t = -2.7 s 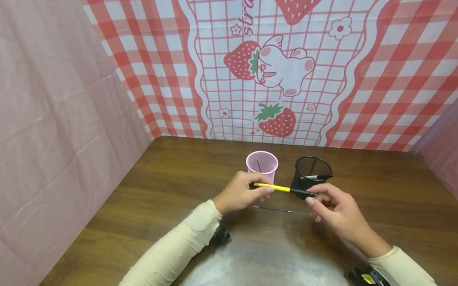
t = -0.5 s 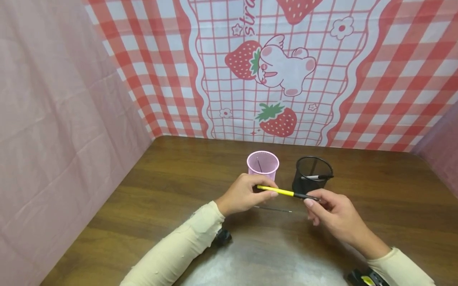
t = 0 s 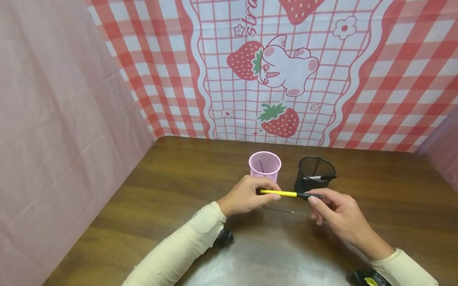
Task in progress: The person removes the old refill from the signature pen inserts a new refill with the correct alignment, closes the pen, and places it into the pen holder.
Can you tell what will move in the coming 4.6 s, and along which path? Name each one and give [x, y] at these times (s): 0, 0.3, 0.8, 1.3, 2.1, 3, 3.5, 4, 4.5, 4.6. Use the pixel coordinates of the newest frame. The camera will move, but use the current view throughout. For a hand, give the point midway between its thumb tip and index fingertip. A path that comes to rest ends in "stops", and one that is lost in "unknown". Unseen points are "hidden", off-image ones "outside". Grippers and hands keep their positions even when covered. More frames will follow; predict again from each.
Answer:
yellow and black pen: [291, 194] [292, 195] [295, 195] [300, 192] [307, 187] [314, 184] [320, 180] [331, 173] [337, 170] [336, 170]
right hand: [312, 198] [314, 198] [316, 197] [321, 192] [329, 189] [334, 185] [340, 182] [351, 176] [357, 173] [355, 172]

